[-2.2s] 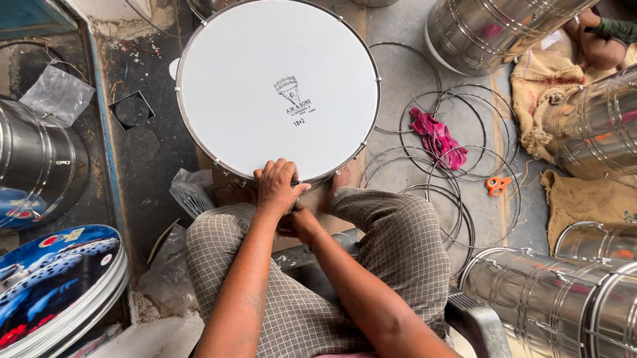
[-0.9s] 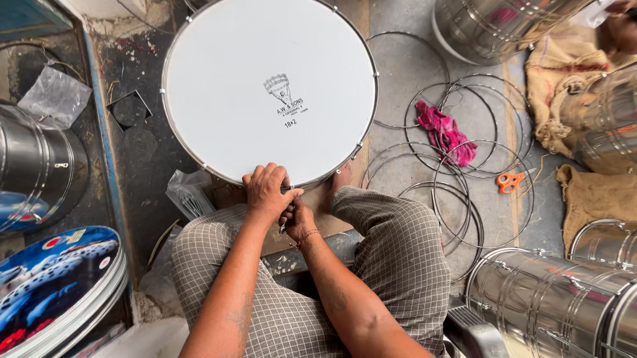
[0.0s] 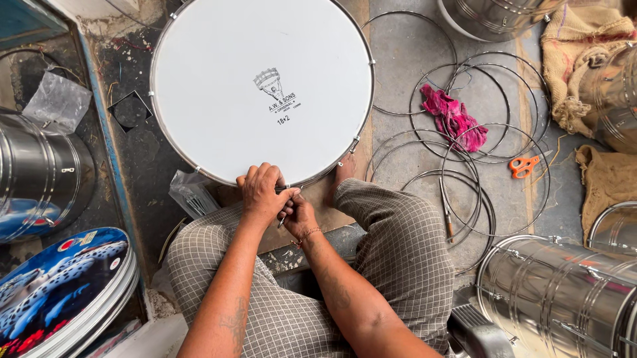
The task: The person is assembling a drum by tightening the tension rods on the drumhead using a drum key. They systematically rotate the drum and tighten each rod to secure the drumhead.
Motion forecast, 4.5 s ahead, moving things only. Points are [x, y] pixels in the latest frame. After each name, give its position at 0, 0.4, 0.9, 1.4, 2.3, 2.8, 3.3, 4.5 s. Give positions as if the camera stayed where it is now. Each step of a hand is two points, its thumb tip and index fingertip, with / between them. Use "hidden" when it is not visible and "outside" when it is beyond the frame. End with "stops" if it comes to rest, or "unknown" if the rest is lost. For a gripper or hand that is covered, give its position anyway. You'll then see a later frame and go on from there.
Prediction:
small metal drum key wrench: [284, 217] [284, 214] [284, 215] [289, 214] [305, 204] [301, 201] [309, 205] [290, 207]
right hand: [296, 191]/[291, 195] [296, 191]/[292, 196] [294, 189]/[293, 196] [286, 220]/[283, 217] [305, 210]/[304, 209] [292, 202]/[290, 197] [307, 213]/[306, 216] [283, 213]/[282, 207]

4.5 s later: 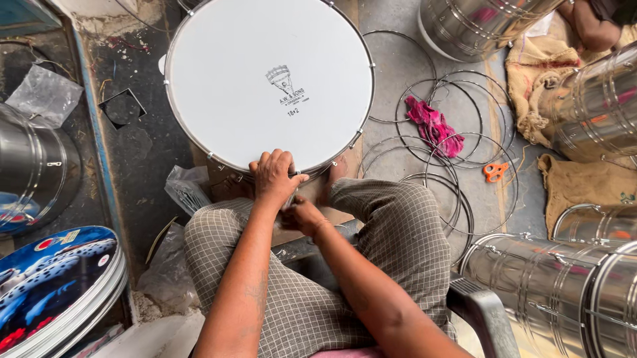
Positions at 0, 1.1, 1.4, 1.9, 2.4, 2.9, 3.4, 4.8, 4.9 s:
small metal drum key wrench: [290, 202] [307, 193] [311, 191] [292, 204] [305, 193] [316, 182] hidden [311, 188] [310, 193]
right hand: [283, 207]/[281, 202] [275, 195]/[271, 192] [314, 196]/[309, 196] [290, 210]/[288, 209] [280, 197]/[277, 194] [321, 194]/[319, 188] [278, 190]/[272, 191] [319, 193]/[317, 190] [310, 204]/[312, 206]

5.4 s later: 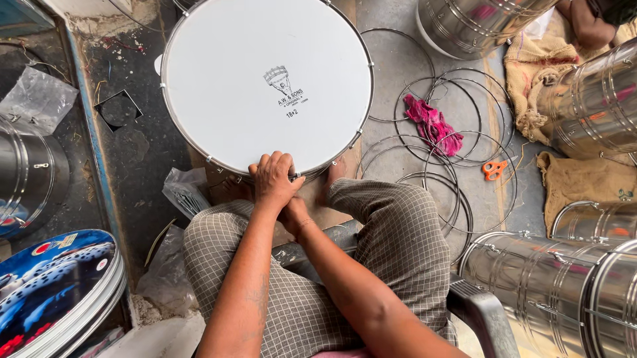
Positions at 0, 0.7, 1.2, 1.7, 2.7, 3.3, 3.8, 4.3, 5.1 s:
steel drum with white drumhead: [267, 85] [267, 85] [270, 83] [267, 82] [269, 83] [269, 84] [270, 80] [267, 82] [296, 100]
small metal drum key wrench: [303, 196] [293, 200] [310, 187] [305, 190] [293, 197] [321, 188] [323, 180] [325, 171] [389, 137]
left hand: [303, 179]/[289, 171] [303, 179]/[290, 172] [304, 177]/[291, 169] [302, 177]/[289, 169] [303, 177]/[291, 169] [303, 176]/[290, 167] [304, 175]/[291, 167] [302, 178]/[289, 168] [258, 165]/[259, 171]
right hand: [278, 195]/[273, 194] [281, 202]/[276, 201] [312, 190]/[315, 190] [277, 191]/[269, 193] [279, 197]/[273, 197] [317, 195]/[318, 192] [274, 187]/[271, 189] [322, 181]/[322, 180] [376, 138]/[380, 141]

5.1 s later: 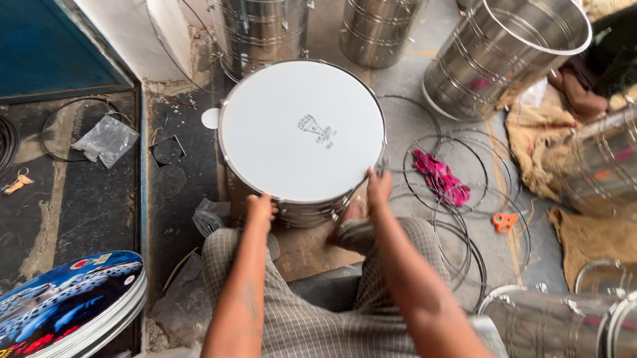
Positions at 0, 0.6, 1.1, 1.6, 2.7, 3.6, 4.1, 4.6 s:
steel drum with white drumhead: [302, 137] [288, 136] [285, 125] [281, 126] [282, 126] [284, 128] [287, 131] [297, 139]
small metal drum key wrench: [382, 167] [305, 236] [296, 223] [313, 216] [317, 220] [299, 225] [316, 243] [384, 158]
left hand: [268, 192]/[268, 197] [303, 211]/[292, 200] [302, 207]/[289, 197] [303, 204]/[291, 193] [303, 204]/[291, 195] [305, 204]/[292, 195] [307, 204]/[294, 192] [280, 196]/[267, 200]
right hand: [370, 168]/[374, 172] [300, 245]/[300, 245] [280, 223]/[278, 219] [320, 220]/[323, 219] [315, 227]/[315, 229] [289, 228]/[287, 222] [311, 235]/[310, 239] [370, 159]/[374, 165]

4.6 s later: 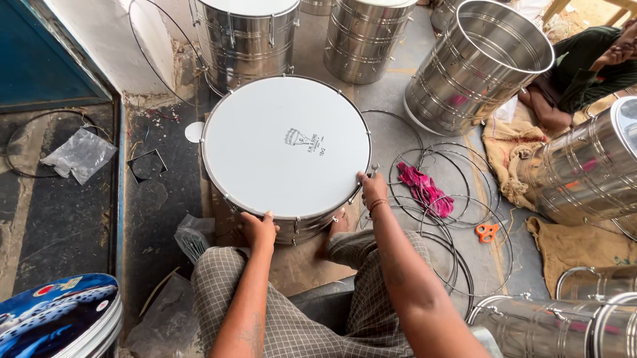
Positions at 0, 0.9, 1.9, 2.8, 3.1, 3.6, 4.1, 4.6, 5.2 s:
steel drum with white drumhead: [287, 152] [273, 144] [275, 138] [272, 138] stops
small metal drum key wrench: [373, 172] [291, 245] [294, 233] [292, 233] [294, 245] stops
left hand: [269, 211]/[256, 215] [292, 221]/[283, 207] [292, 218]/[285, 205] stops
right hand: [360, 173]/[364, 179] [286, 251]/[283, 251] [299, 237]/[303, 237] [294, 237]/[295, 241] [292, 252]/[291, 255] [268, 231]/[261, 231] [296, 253]/[294, 258] [263, 225]/[256, 224] [298, 253]/[296, 255]

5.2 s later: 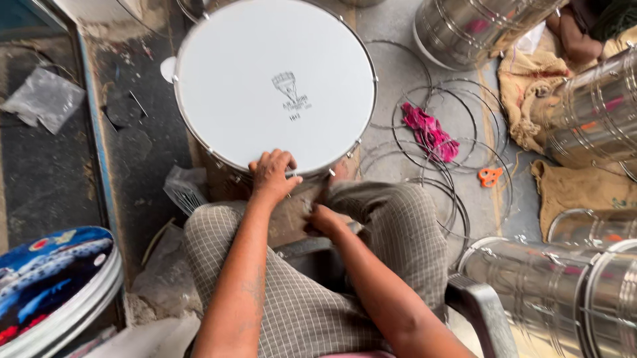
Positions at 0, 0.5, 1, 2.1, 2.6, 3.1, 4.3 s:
steel drum with white drumhead: [275, 91] [272, 91] [276, 91] [274, 89] [277, 93] [283, 107] [287, 96]
small metal drum key wrench: [308, 208] [309, 197] [311, 186] [293, 202] [366, 164] [373, 139] [305, 202]
left hand: [300, 181]/[292, 168] [298, 183]/[290, 171] [302, 180]/[294, 168] [300, 182]/[292, 169] [277, 159]/[258, 146] [252, 170]/[246, 175] [314, 183]/[301, 172]
right hand: [307, 216]/[305, 218] [268, 190]/[262, 188] [318, 200]/[322, 195] [291, 198]/[289, 204] [364, 161]/[363, 168] [360, 142]/[363, 145] [296, 200]/[298, 199]

